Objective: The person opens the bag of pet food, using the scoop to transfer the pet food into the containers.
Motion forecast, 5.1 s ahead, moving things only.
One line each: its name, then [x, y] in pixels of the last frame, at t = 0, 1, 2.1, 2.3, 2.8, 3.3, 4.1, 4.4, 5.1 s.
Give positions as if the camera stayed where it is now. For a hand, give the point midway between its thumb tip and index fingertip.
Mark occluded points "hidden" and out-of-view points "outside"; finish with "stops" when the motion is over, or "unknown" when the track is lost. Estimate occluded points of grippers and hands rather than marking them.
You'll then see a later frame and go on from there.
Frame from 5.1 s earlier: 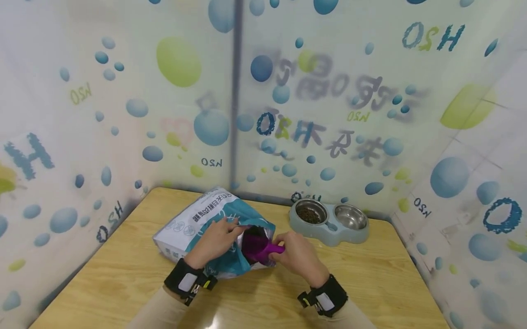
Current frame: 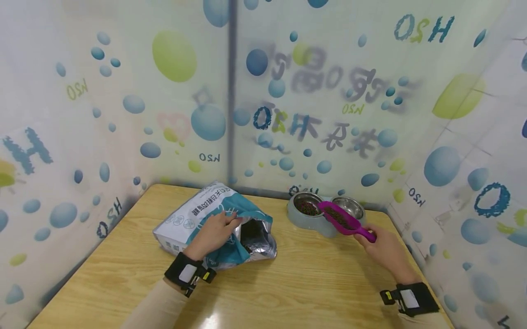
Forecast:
purple plastic scoop: [343, 220] [365, 217] [361, 207] [362, 207] [353, 205] [320, 219] [293, 246] [282, 251] [260, 242]
right hand: [353, 235] [379, 226] [374, 208] [374, 207] [367, 216] [331, 232] [304, 254] [294, 258] [268, 250]

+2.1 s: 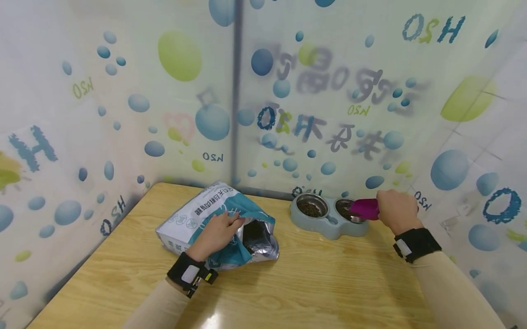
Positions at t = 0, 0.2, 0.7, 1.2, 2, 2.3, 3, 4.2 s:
purple plastic scoop: [366, 209] [366, 209] [357, 208] [323, 222] [296, 249] [284, 253] [262, 243] [263, 243]
right hand: [379, 211] [379, 210] [371, 219] [334, 234] [307, 256] [296, 260] [270, 252] [270, 258]

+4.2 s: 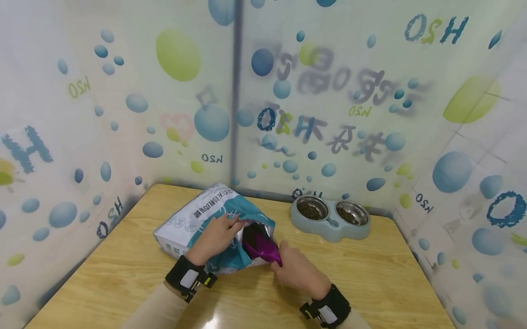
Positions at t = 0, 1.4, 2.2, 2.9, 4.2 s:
purple plastic scoop: [263, 246] [269, 248] [276, 237] [292, 231] [345, 221]
left hand: [239, 220] [239, 220] [238, 219] [237, 231] [238, 220]
right hand: [270, 261] [284, 260] [290, 250] [305, 249] [354, 235]

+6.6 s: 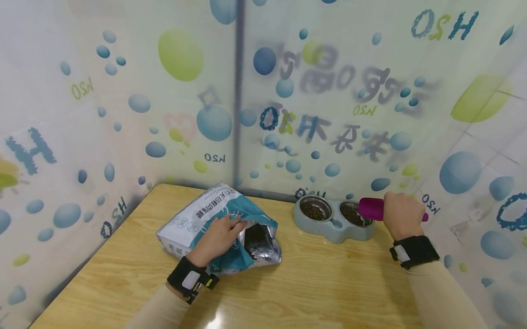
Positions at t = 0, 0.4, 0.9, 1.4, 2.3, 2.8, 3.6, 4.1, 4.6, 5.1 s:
purple plastic scoop: [374, 209] [373, 208] [358, 211] [332, 221] [303, 246] [283, 255] [273, 251] [263, 242] stops
right hand: [387, 209] [386, 211] [375, 224] [346, 236] [317, 253] [302, 264] [287, 261] [272, 254] stops

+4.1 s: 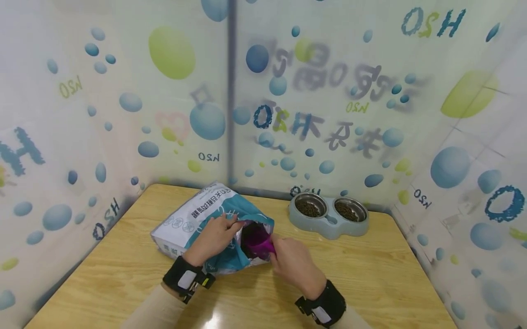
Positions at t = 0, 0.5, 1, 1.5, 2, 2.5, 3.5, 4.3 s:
purple plastic scoop: [259, 240] [258, 240] [258, 241] [261, 243] [260, 244] [264, 245] [270, 240] [271, 233]
right hand: [268, 252] [267, 250] [267, 252] [270, 262] [274, 263] [277, 260] [288, 253] [288, 243]

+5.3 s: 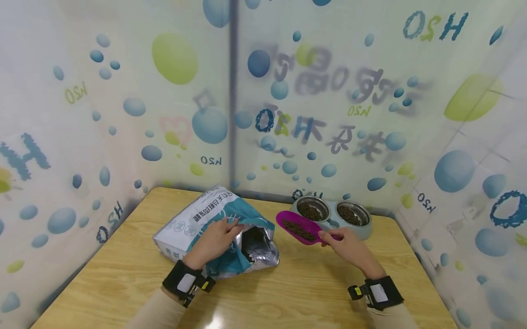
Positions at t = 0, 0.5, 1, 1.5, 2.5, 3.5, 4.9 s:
purple plastic scoop: [301, 228] [336, 218] [360, 217] [371, 215] [370, 209] [366, 207] [312, 234]
right hand: [316, 241] [351, 234] [375, 227] [386, 222] [377, 211] [377, 219] [324, 247]

